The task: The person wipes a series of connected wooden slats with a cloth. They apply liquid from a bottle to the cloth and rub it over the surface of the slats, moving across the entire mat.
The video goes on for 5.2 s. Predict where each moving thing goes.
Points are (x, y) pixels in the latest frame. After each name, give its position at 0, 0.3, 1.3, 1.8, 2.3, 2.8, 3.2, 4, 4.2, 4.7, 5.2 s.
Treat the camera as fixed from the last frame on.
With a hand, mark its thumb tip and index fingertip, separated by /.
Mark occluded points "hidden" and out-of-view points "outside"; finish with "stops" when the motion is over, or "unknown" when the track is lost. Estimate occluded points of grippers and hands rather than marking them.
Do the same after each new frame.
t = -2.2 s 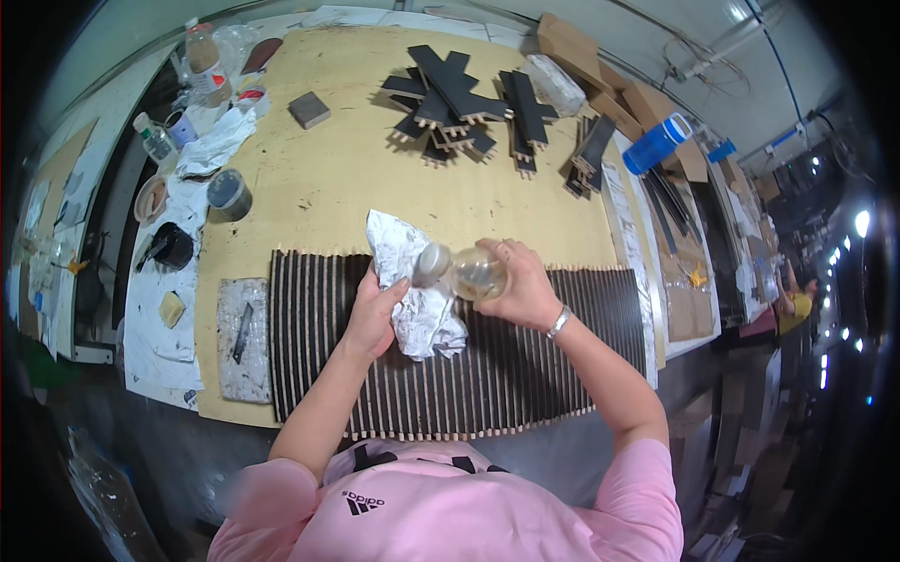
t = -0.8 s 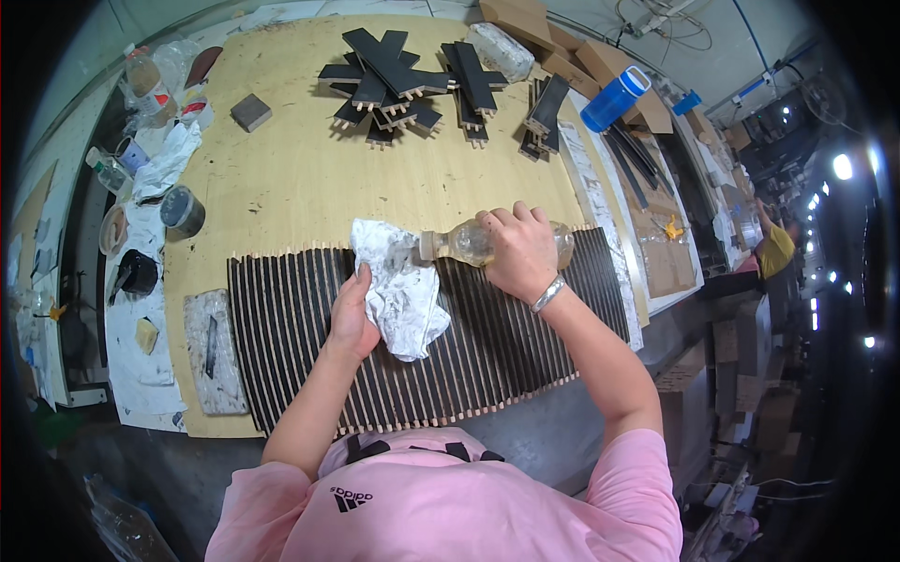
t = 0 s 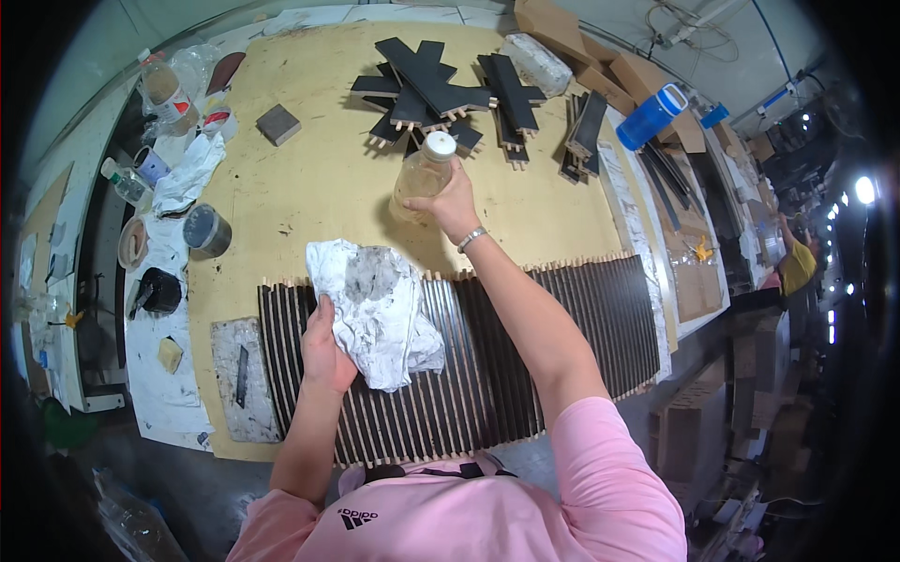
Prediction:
stained white cloth: (374, 309) (382, 313) (605, 292) (607, 290) (593, 252) (613, 307) (615, 289) (590, 270) (601, 319) (601, 287) (611, 255)
clear bottle of yellowish liquid with white cap: (425, 176) (408, 183) stops
left hand: (322, 295)/(351, 274) (336, 297)/(364, 277) (612, 334)/(625, 310) (612, 317)/(625, 295) (612, 266)/(616, 242) (613, 345)/(631, 322) (615, 322)/(611, 305) (591, 303)/(603, 278) (588, 348)/(611, 329) (592, 319)/(608, 301) (609, 286)/(618, 265)
right hand: (401, 205)/(428, 155) (412, 210)/(440, 154) (633, 325)/(629, 310) stops

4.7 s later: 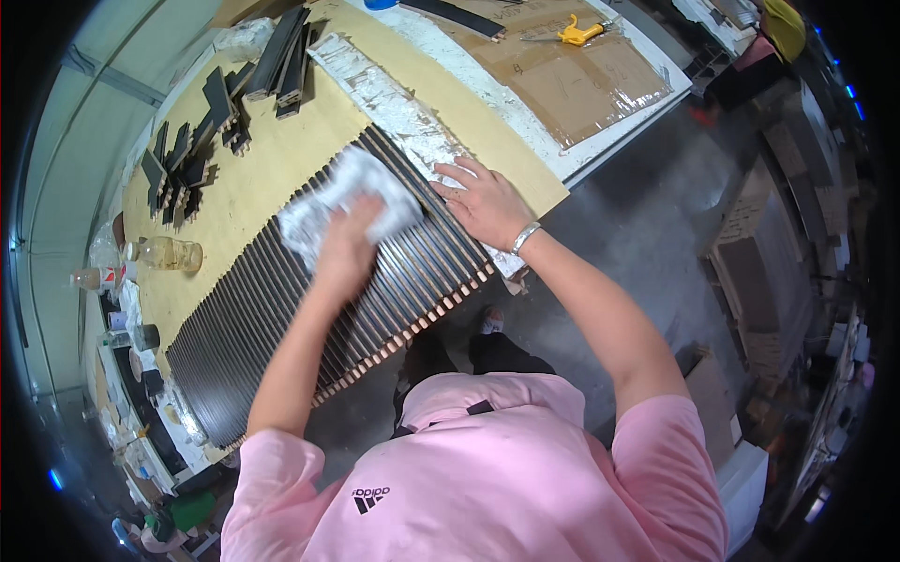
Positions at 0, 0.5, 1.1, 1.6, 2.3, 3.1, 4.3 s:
stained white cloth: (349, 201) (352, 154) (403, 213) (359, 235) (324, 165) (338, 292) (292, 261)
left hand: (366, 239)/(377, 206) (380, 184)/(382, 153) (430, 263)/(448, 225) (370, 281)/(380, 252) (360, 174)/(364, 151) (359, 318)/(371, 302) (325, 265)/(323, 253)
right hand: (451, 204)/(435, 189) (447, 206)/(433, 191) (456, 207)/(442, 192) (450, 207)/(436, 191) (448, 205)/(433, 190) (436, 215)/(439, 185) (410, 169)/(395, 168)

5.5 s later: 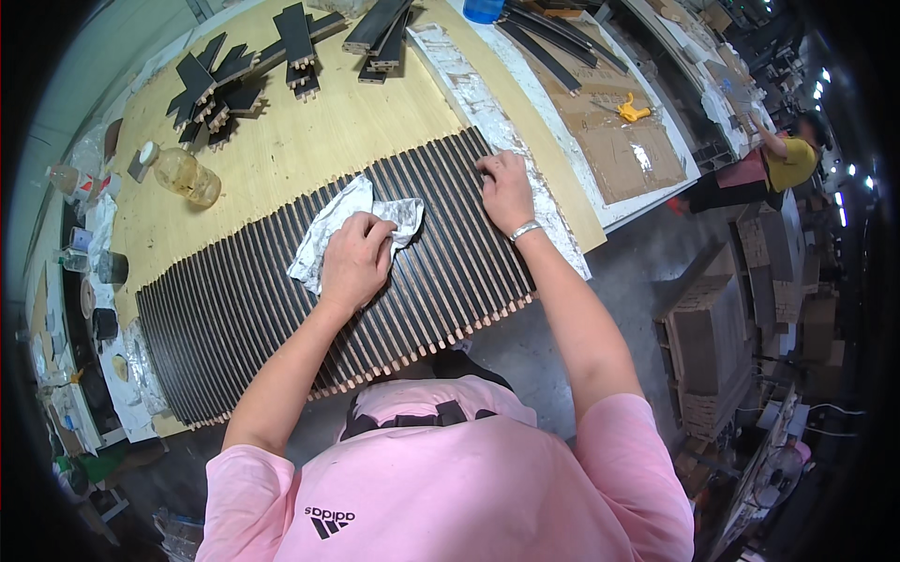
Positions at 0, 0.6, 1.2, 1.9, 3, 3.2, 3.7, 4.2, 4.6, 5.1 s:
stained white cloth: (352, 229) (403, 258) (278, 197) (372, 285) (269, 228) (312, 268) (332, 298) (346, 295) (334, 314) (337, 323)
left hand: (384, 242)/(388, 230) (420, 285)/(437, 278) (322, 197)/(328, 185) (378, 299)/(387, 297) (291, 225)/(296, 220) (328, 285)/(332, 280) (351, 317)/(360, 312) (372, 298)/(373, 294) (367, 316)/(366, 312) (349, 323)/(350, 316)
right hand: (487, 180)/(474, 165) (481, 213)/(504, 184) (483, 205)/(505, 177) unknown

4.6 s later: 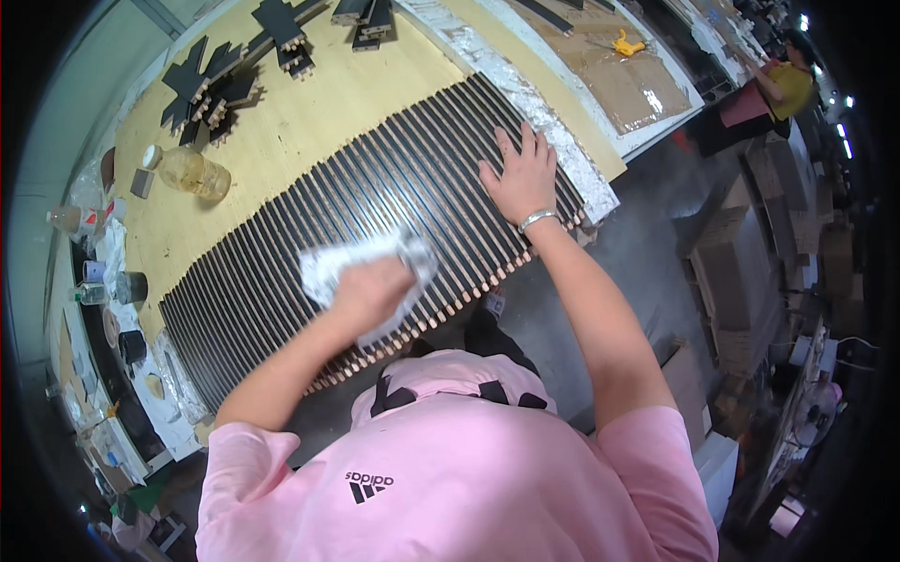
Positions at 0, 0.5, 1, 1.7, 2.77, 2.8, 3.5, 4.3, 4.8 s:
stained white cloth: (368, 277) (373, 283) (334, 261) (332, 303) (353, 315) (349, 309) (332, 302) (262, 262) (254, 283)
left hand: (403, 273)/(401, 270) (386, 280)/(386, 273) (331, 267)/(337, 250) (342, 306)/(366, 297) (383, 324)/(401, 304) (378, 318)/(396, 298) (334, 281)/(348, 260) (283, 276)/(289, 260) (268, 283)/(268, 270)

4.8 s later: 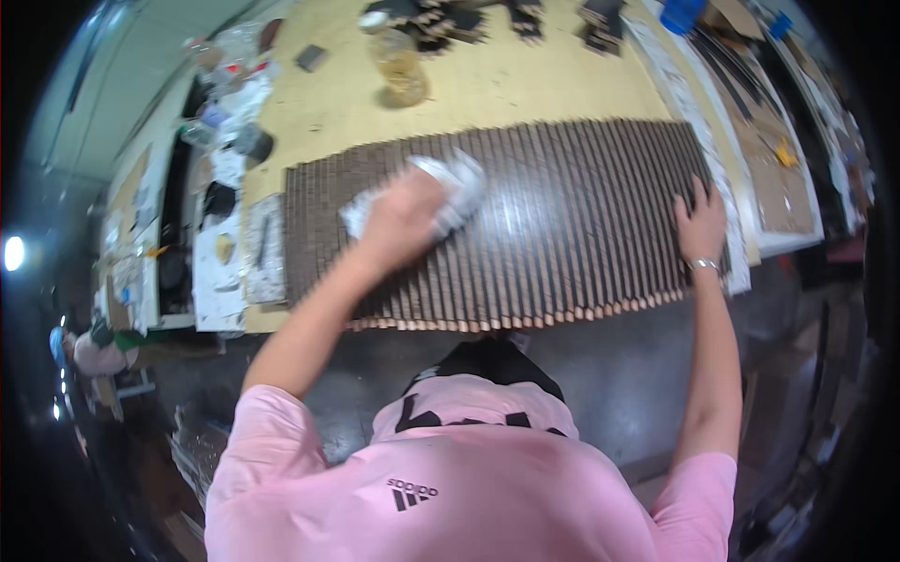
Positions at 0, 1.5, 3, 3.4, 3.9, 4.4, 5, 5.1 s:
stained white cloth: (422, 194) (391, 276) (344, 215) (339, 206) (335, 211) (347, 194) (359, 197) (359, 197)
clear bottle of yellowish liquid with white cap: (397, 62) (397, 62) (397, 62) (397, 62) (391, 54) (364, 138) (401, 119) (395, 121)
left hand: (439, 201)/(445, 189) (401, 289)/(422, 288) (315, 218)/(345, 200) (310, 196)/(334, 181) (317, 204)/(335, 183) (327, 183)/(343, 157) (330, 171)/(356, 163) (329, 171)/(356, 164)

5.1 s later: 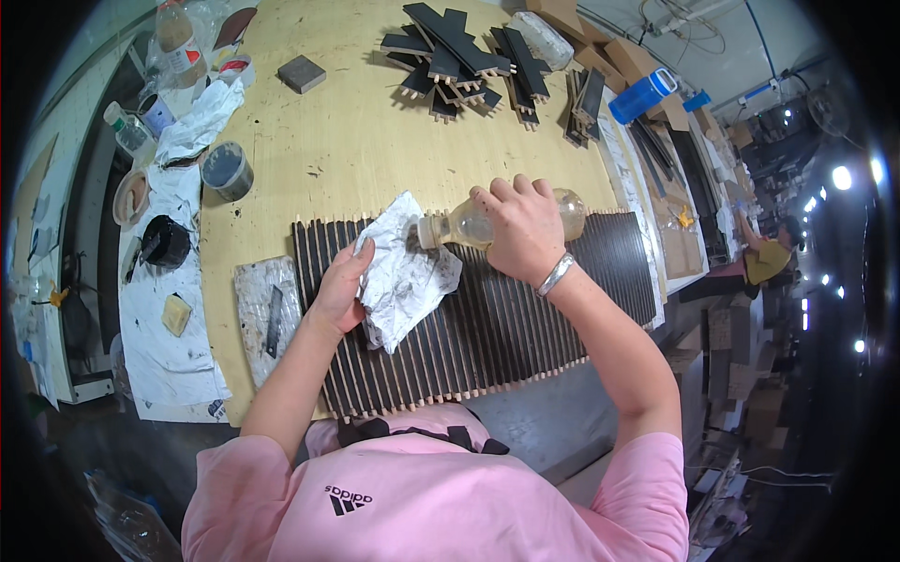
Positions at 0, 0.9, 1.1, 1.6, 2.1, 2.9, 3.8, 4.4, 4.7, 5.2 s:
stained white cloth: (405, 273) (407, 293) (392, 296) (377, 326) (369, 288) (343, 219) (320, 231) (324, 299) (323, 330) (292, 237)
clear bottle of yellowish liquid with white cap: (503, 219) (497, 221) (473, 214) (433, 137) (431, 146) stops
left hand: (372, 239)/(395, 233) (372, 256)/(399, 254) (346, 259)/(377, 252) (393, 387)/(426, 357) (394, 335)/(424, 311) (370, 287)/(399, 261) (308, 274)/(343, 267) (305, 334)/(347, 343) (290, 367)/(336, 383) (268, 300)/(302, 304)
right hand: (504, 229)/(480, 200) (498, 226)/(482, 204) (472, 217)/(459, 193) (411, 157)/(441, 117) (455, 383)/(452, 371) (393, 416)/(380, 400) (358, 412)/(350, 389) (306, 425)/(289, 402) (361, 440)/(357, 429) (352, 433)/(332, 414)

